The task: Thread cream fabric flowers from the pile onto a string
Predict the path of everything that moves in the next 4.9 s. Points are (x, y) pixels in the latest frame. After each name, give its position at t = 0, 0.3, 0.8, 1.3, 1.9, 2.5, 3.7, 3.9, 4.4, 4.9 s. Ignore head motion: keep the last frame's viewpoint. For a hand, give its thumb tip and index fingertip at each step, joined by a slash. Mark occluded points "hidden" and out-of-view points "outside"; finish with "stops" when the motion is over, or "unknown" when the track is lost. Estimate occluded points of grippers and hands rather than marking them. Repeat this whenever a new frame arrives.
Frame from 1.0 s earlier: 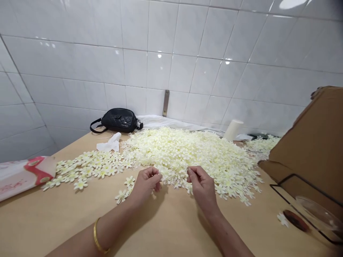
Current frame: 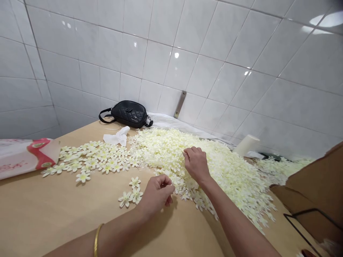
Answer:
small stack of cream fabric flowers: (175, 188) (174, 182) (178, 184) (177, 187) (179, 191) (183, 193) (181, 190) (180, 192) (180, 189) (182, 191)
left hand: (174, 189)/(171, 191) (176, 181)/(171, 186) (180, 185)/(175, 190) (180, 186)/(174, 190) (182, 187)/(177, 194) (182, 192)/(180, 192) (184, 189)/(177, 192) (184, 190)/(177, 193) (180, 185)/(178, 193) (183, 190)/(181, 193)
right hand: (187, 154)/(184, 155) (188, 172)/(184, 172) (185, 187)/(178, 187) (194, 156)/(190, 158) (186, 195)/(181, 196) (190, 193)/(187, 200) (211, 151)/(206, 147) (208, 167)/(202, 163) (187, 193)/(180, 197) (188, 192)/(186, 199)

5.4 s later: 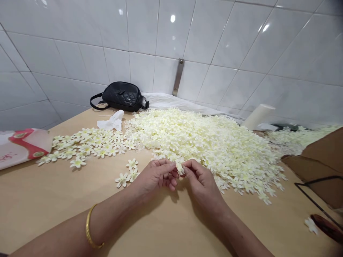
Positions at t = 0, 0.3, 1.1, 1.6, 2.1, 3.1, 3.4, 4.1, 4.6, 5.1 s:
small stack of cream fabric flowers: (180, 168) (178, 170) (175, 168) (172, 163) (175, 166) (178, 169) (176, 168) (176, 167) (174, 167) (177, 169)
left hand: (177, 165)/(176, 172) (177, 170)/(174, 170) (174, 169)/(171, 170) (170, 165)/(168, 166) (173, 168)/(172, 168) (178, 169)/(175, 172) (176, 167)/(172, 170) (176, 166)/(170, 171) (176, 165)/(170, 170) (178, 170)/(175, 172)
right hand: (185, 169)/(181, 176) (184, 169)/(181, 176) (204, 129)/(200, 133) (183, 164)/(180, 163) (181, 167)/(178, 175) (184, 169)/(181, 178) (182, 168)/(181, 177) (215, 139)/(212, 146) (197, 149)/(192, 147) (184, 170)/(177, 175)

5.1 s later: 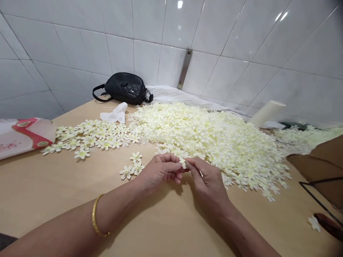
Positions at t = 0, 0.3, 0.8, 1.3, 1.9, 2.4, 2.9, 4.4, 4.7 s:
right hand: (189, 165)/(182, 169) (189, 164)/(185, 172) (192, 167)/(185, 160) (190, 165)/(185, 169) (189, 166)/(185, 171) (182, 173)/(176, 168) (194, 161)/(188, 163) (191, 170)/(184, 174) (190, 167)/(185, 170)

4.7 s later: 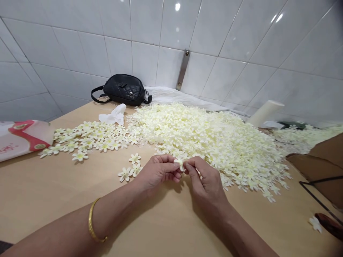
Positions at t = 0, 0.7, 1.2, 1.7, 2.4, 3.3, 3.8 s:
small stack of cream fabric flowers: (181, 165) (183, 168) (182, 167) (180, 163) (174, 159) (181, 162) (178, 162)
left hand: (183, 166)/(178, 166) (183, 163)/(181, 170) (184, 168)/(178, 170) (181, 163)/(176, 166) (176, 158)/(171, 163) (182, 163)/(179, 165) (179, 165)/(174, 166)
right hand: (189, 167)/(184, 171) (190, 169)/(183, 171) (186, 167)/(183, 173) (202, 154)/(200, 161) (196, 132)/(192, 127) (188, 162)/(182, 165) (183, 162)/(179, 166)

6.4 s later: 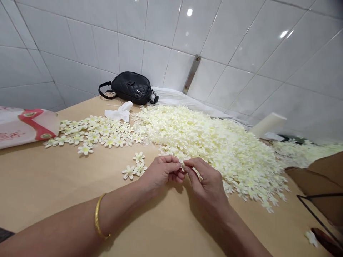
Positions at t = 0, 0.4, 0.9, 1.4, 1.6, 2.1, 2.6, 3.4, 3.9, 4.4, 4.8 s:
left hand: (185, 166)/(181, 167) (187, 166)/(185, 169) (185, 169)/(181, 169) (186, 166)/(180, 168) (186, 164)/(179, 166) (187, 165)/(186, 167) (187, 169)/(184, 167) (185, 162)/(180, 163) (187, 166)/(185, 167) (188, 168)/(185, 169) (189, 171)/(182, 171)
right hand: (190, 169)/(182, 169) (193, 169)/(185, 170) (194, 164)/(190, 168) (200, 130)/(195, 131) (198, 135)/(193, 133) (191, 165)/(186, 168) (192, 164)/(187, 168) (209, 131)/(203, 129) (193, 168)/(186, 171) (194, 168)/(189, 175) (191, 169)/(188, 176)

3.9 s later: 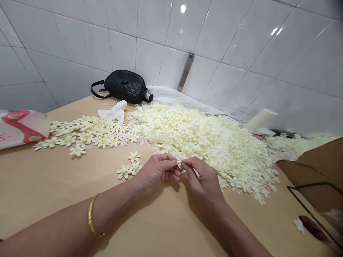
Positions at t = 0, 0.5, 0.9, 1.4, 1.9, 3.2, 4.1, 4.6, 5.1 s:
left hand: (181, 163)/(179, 165) (182, 165)/(179, 166) (183, 168)/(176, 168) (182, 169)/(178, 169) (182, 167)/(178, 168) (185, 168)/(182, 171) (184, 167)/(180, 172) (184, 170)/(184, 175) (182, 169)/(178, 172)
right hand: (187, 165)/(180, 169) (187, 165)/(183, 172) (185, 166)/(183, 173) (185, 165)/(183, 172) (187, 165)/(184, 172) (188, 166)/(184, 177) (188, 168)/(179, 169) (187, 167)/(181, 173) (190, 163)/(188, 171)

